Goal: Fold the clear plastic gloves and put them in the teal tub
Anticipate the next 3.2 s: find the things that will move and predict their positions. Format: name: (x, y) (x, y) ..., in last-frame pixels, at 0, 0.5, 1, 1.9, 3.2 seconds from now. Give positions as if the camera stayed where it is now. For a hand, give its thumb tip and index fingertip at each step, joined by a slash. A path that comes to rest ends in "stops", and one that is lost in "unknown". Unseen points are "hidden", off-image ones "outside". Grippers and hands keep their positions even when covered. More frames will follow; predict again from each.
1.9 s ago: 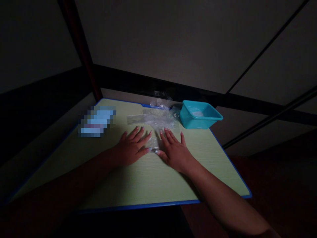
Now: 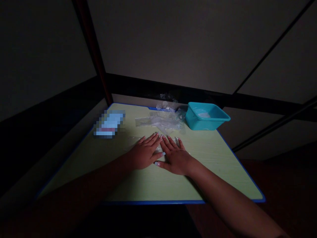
left hand: (162, 153)/(162, 139) (151, 137)/(146, 124) unknown

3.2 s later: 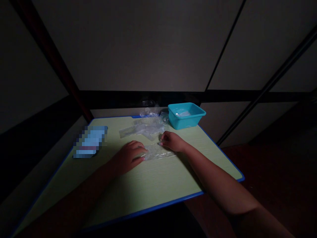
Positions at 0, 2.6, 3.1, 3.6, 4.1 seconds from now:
left hand: (144, 157)/(148, 153) (149, 166)/(154, 154) (154, 161)/(157, 147) unknown

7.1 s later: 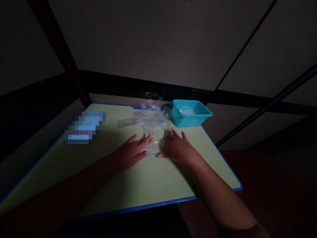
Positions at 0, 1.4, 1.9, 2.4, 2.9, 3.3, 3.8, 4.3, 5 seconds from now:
clear plastic glove: (153, 147) (141, 149) (140, 149) (140, 149) (143, 150) (142, 150) (143, 149) (140, 150) (139, 151)
left hand: (145, 151)/(153, 137) (132, 139)/(127, 141) (132, 142)/(125, 143) (128, 140)/(118, 145) (130, 137)/(119, 145) (130, 137)/(119, 146) (129, 138)/(119, 146) (126, 144)/(117, 145) (127, 143)/(125, 141)
right hand: (159, 155)/(164, 136) (154, 177)/(150, 144) (147, 169)/(145, 137) (143, 168)/(141, 142) (164, 136)/(162, 133) (161, 136)/(161, 140) (160, 138)/(162, 141) (159, 140)/(162, 142) (152, 147)/(152, 134)

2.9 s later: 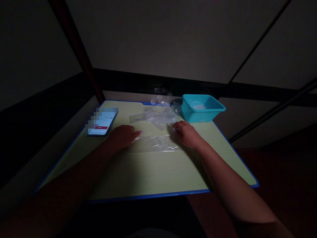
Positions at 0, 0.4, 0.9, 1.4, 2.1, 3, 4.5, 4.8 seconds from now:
clear plastic glove: (154, 143) (154, 143) (154, 143) (152, 144) (151, 144) (150, 144) (154, 141) (159, 137)
left hand: (141, 132)/(132, 139) (141, 131)/(132, 139) (141, 132)/(131, 139) (139, 137)/(130, 139) (140, 136)/(137, 135) (145, 131)/(144, 130) (142, 119)/(144, 122) (150, 138)/(153, 132)
right hand: (175, 130)/(172, 128) (171, 131)/(172, 135) (171, 133)/(172, 136) (169, 134)/(172, 136) (164, 141)/(163, 129) (150, 167)/(150, 140) (146, 168)/(151, 152) (149, 163)/(154, 146)

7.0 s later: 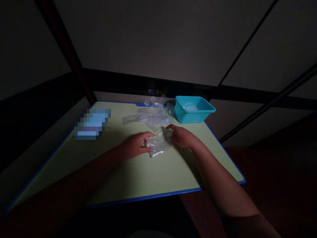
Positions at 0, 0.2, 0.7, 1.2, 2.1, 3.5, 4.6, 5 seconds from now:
left hand: (152, 150)/(155, 138) (152, 152)/(155, 139) (153, 151)/(155, 138) (153, 152)/(155, 139) (149, 146)/(156, 146) (151, 144)/(153, 139) (150, 146)/(149, 144) (150, 145)/(150, 144)
right hand: (173, 138)/(166, 129) (174, 136)/(167, 129) (174, 138)/(167, 130) (173, 137)/(169, 130) (174, 137)/(169, 136) (171, 122)/(170, 130) (166, 136)/(161, 139) (164, 135)/(161, 138)

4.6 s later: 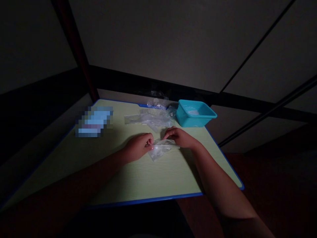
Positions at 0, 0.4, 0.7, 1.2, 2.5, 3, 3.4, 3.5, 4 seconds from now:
left hand: (151, 147)/(151, 145) (151, 147)/(152, 146) (152, 146)/(152, 146) (151, 147)/(152, 146) (158, 159)/(158, 152) unknown
right hand: (167, 138)/(162, 141) (166, 137)/(162, 140) (173, 139)/(166, 141) (166, 139)/(168, 141) (157, 147)/(153, 133) (154, 149)/(151, 135) (158, 146)/(155, 131) (155, 150)/(151, 133) (143, 166)/(143, 142)

